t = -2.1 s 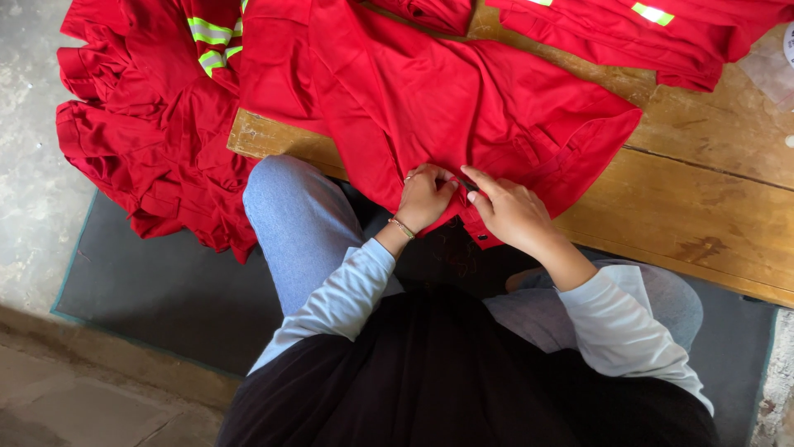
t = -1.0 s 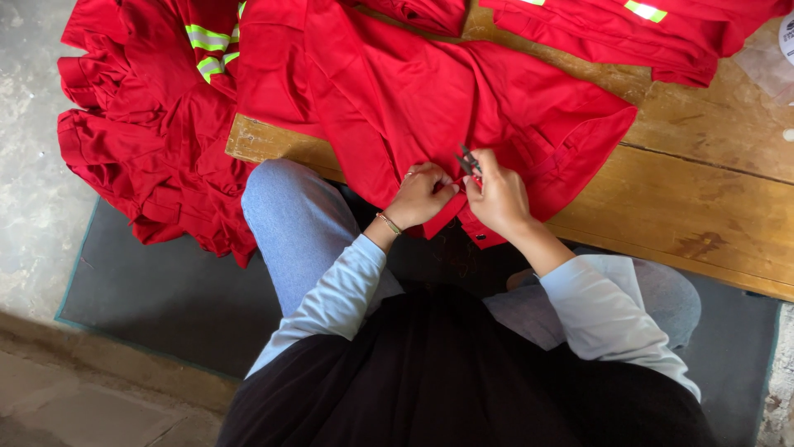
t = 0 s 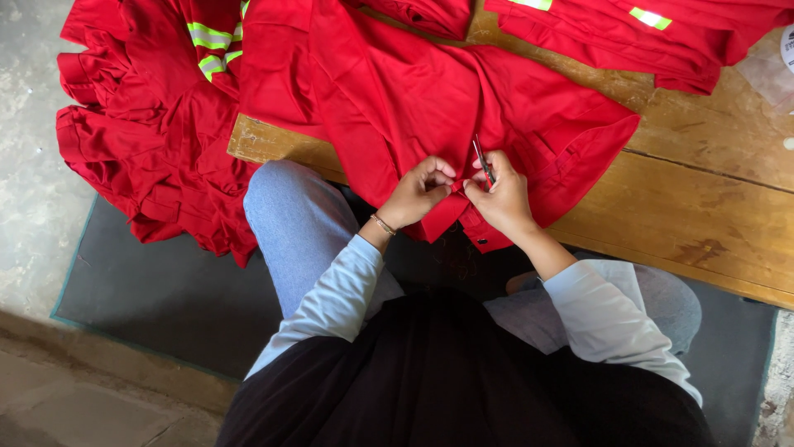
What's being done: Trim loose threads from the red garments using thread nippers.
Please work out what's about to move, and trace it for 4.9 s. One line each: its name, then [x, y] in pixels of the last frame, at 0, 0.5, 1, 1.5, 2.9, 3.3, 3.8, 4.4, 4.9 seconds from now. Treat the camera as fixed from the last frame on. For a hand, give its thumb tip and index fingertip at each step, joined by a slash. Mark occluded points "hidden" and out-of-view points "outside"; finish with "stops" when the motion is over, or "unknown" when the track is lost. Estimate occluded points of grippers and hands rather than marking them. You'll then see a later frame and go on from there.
thread nippers: [484, 164] [475, 169] [471, 190] [471, 187] [472, 189] [472, 190] [472, 192] [470, 193] [464, 188]
left hand: [452, 190]/[458, 174] [453, 189]/[458, 179] [449, 188]/[444, 166] [449, 187]/[440, 166] [449, 193]/[443, 171] [449, 197]/[446, 176] stops
right hand: [469, 183]/[477, 166] [473, 176]/[469, 148] [465, 205]/[451, 189] [469, 206]/[452, 186] [467, 205]/[455, 192] [474, 208]/[461, 200] [478, 212]/[460, 199] [486, 212]/[456, 199] [467, 190]/[444, 174]

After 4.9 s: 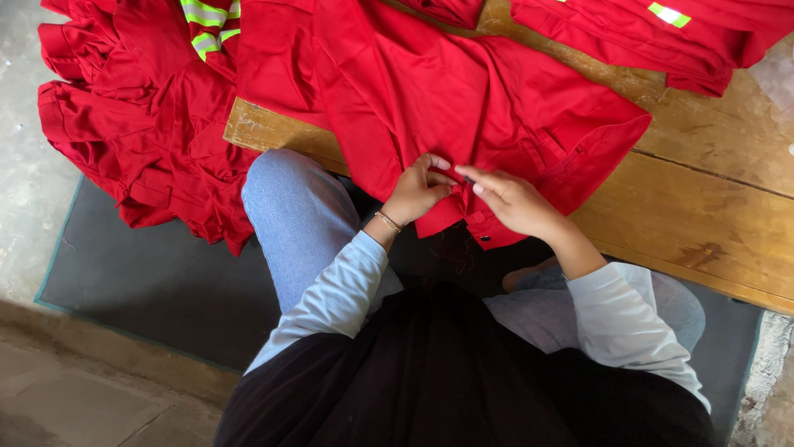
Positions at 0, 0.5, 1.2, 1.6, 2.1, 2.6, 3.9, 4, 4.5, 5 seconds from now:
thread nippers: [473, 180] [480, 238] [480, 186] [491, 172] [476, 174] [486, 160] [469, 185] [468, 185] [458, 185] [459, 186]
red work trousers: [442, 107] [441, 109] [442, 106] [441, 105] [445, 104] [453, 98] [450, 93] stops
left hand: [452, 192]/[452, 169] [455, 194]/[457, 177] [458, 195]/[458, 171] [457, 196]/[456, 172] [454, 217]/[454, 199] [458, 190]/[454, 174] [437, 176]/[438, 175] stops
right hand: [476, 182]/[452, 165] [482, 244]/[459, 230] [481, 203]/[463, 191] [490, 190]/[470, 178] [466, 197]/[468, 158] [475, 180]/[473, 150] [468, 198]/[468, 177] [467, 196]/[465, 179] [466, 198]/[463, 182] [463, 197]/[461, 184]

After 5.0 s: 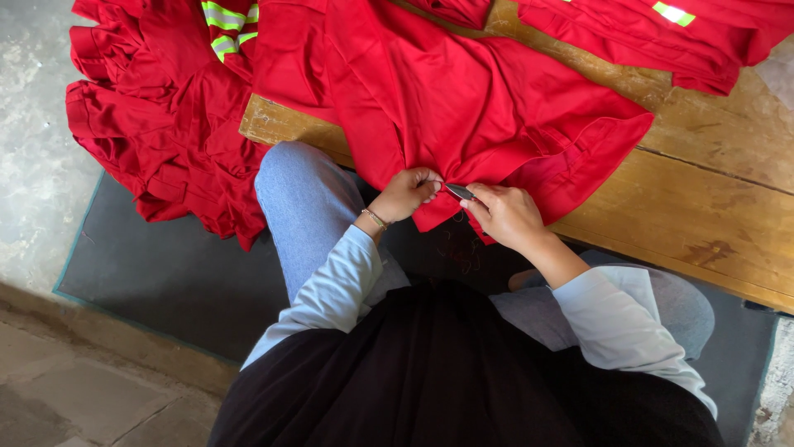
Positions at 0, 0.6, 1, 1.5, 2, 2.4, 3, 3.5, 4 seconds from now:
thread nippers: [462, 192] [478, 182] [501, 173] [521, 156] [478, 164] [456, 175] [449, 174] [499, 141] [606, 106]
left hand: [439, 186]/[443, 186] [439, 181]/[442, 180] [456, 175]/[454, 170] [456, 183]/[457, 176] [439, 169]/[440, 159] [435, 163]/[434, 162] [428, 160]/[428, 159] [434, 171]/[429, 160] [412, 141]/[412, 139]
right hand: [465, 203]/[465, 190] [472, 192]/[474, 175] [483, 189]/[491, 150] [499, 171]/[508, 148] [480, 182]/[479, 151] [461, 192]/[470, 175] [454, 186]/[464, 183] [506, 151]/[511, 150] [599, 118]/[591, 113]

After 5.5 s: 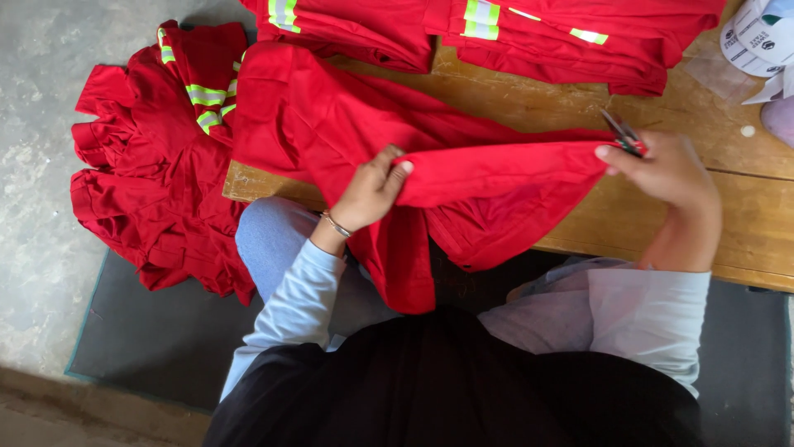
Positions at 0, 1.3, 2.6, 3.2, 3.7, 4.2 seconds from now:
thread nippers: [625, 135] [503, 151] [443, 182] [443, 181] [448, 174] [465, 179]
left hand: [409, 165]/[406, 164] [449, 184]/[447, 182] [441, 148]/[442, 148] [441, 149]/[443, 150] [434, 157]/[440, 156] [437, 185]/[436, 178]
right hand: [602, 149]/[611, 169] [492, 155]/[494, 163] [450, 192]/[450, 180] [449, 188]/[450, 180] [454, 186]/[455, 171] [472, 186]/[471, 176]

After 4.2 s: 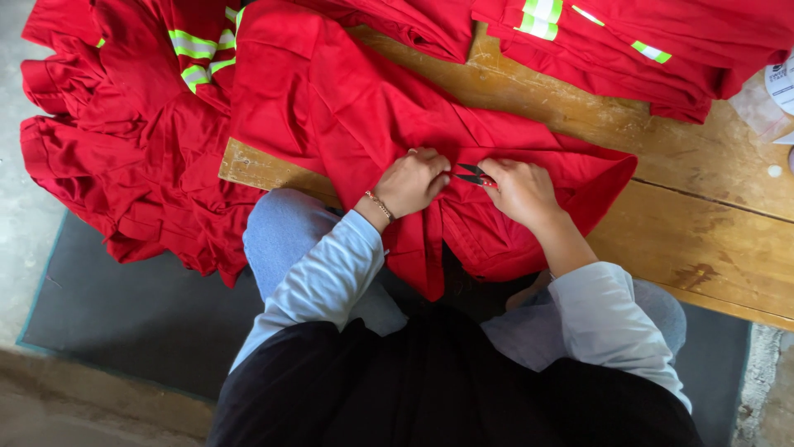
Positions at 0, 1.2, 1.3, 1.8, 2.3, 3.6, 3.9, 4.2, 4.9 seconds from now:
thread nippers: [478, 176] [513, 173] [522, 172] [516, 164] [540, 167] [504, 171] stops
left hand: [446, 179]/[446, 172] [445, 178]/[440, 180] [447, 172]/[443, 173] [458, 183]/[458, 140] [450, 180]/[447, 164] [427, 177]/[426, 174] [427, 193]/[430, 163] [429, 184]/[433, 156] [434, 162]/[439, 142]
right hand: [484, 185]/[484, 174] [515, 185]/[519, 181] [524, 181]/[527, 177] [516, 179]/[518, 172] [540, 188]/[540, 164] [515, 186]/[507, 171] [515, 186]/[507, 168] stops

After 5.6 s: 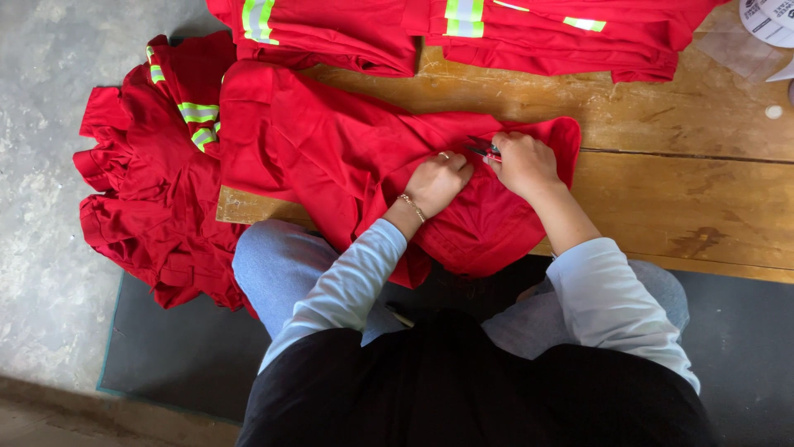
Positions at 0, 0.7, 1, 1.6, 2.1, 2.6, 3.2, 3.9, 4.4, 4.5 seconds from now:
thread nippers: [488, 151] [514, 165] [494, 167] [491, 165] [484, 167] [516, 146] [522, 165] [495, 159] [497, 165] [504, 161]
left hand: [461, 173]/[465, 175] [472, 154]/[471, 155] [473, 152]/[474, 152] [472, 154]/[474, 153] [471, 153]/[474, 152] [481, 168]/[486, 169] [477, 162]/[475, 163] [475, 150]/[471, 155] [463, 139]/[464, 141] [457, 146]/[461, 146]
right hand: [490, 162]/[497, 152] [506, 177]/[511, 167] [496, 179]/[500, 165] [492, 172]/[504, 173] [482, 171]/[494, 175] [508, 151]/[520, 151] [514, 176]/[525, 171] [500, 169]/[506, 163] [492, 169]/[499, 170] [497, 169]/[507, 165]

